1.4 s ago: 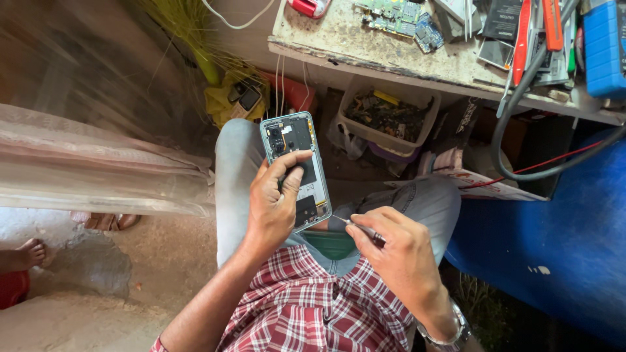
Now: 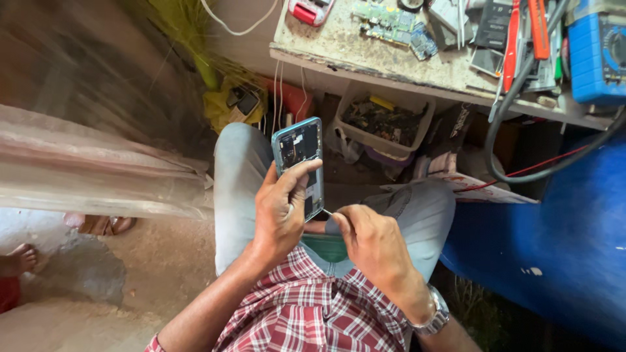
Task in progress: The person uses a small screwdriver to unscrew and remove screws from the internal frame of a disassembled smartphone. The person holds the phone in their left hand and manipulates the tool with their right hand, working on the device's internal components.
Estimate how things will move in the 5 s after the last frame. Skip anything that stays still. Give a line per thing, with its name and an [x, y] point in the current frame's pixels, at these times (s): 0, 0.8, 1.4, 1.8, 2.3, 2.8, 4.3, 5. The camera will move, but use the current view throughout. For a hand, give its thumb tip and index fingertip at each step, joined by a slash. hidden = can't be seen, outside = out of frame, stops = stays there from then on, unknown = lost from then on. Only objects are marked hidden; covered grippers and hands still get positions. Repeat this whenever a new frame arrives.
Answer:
disassembled light blue smartphone: [299, 171] [301, 174] [298, 170] [309, 166] [302, 168] [301, 170] [322, 188] [318, 188]
small precision screwdriver: [346, 222] [347, 223] [345, 220] [352, 218] [441, 142] [475, 82] [357, 198] [353, 201]
left hand: [306, 177]/[317, 162] [306, 181]/[316, 165] [302, 175]/[312, 160] [314, 172]/[325, 157] [305, 167]/[313, 151] [303, 166]/[311, 152] [321, 180]/[328, 185] [321, 179]/[326, 186]
right hand: [332, 215]/[341, 212] [339, 217]/[343, 189] [337, 217]/[340, 194] [340, 218]/[349, 190] [432, 147]/[445, 141] [463, 74]/[476, 67] [357, 200]/[356, 189] [347, 203]/[351, 189]

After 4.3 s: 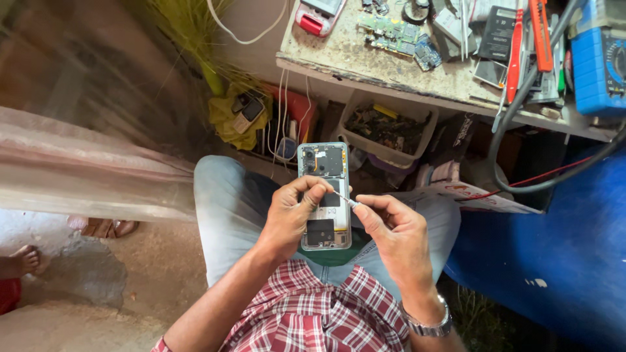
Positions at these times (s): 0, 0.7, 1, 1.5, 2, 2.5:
disassembled light blue smartphone: [324, 197] [320, 197] [301, 181] [301, 182] [305, 182] [307, 180]
small precision screwdriver: [358, 207] [354, 210] [368, 225] [359, 227] [349, 222] [349, 221]
left hand: [323, 189]/[329, 194] [323, 189]/[328, 195] [307, 183]/[313, 168] [307, 186]/[314, 170] [311, 192]/[322, 175] [306, 199]/[323, 176]
right hand: [358, 210]/[357, 198] [348, 213]/[352, 199] [357, 224]/[362, 211] [349, 226]/[352, 213] [338, 222]/[348, 214] [339, 218]/[343, 206]

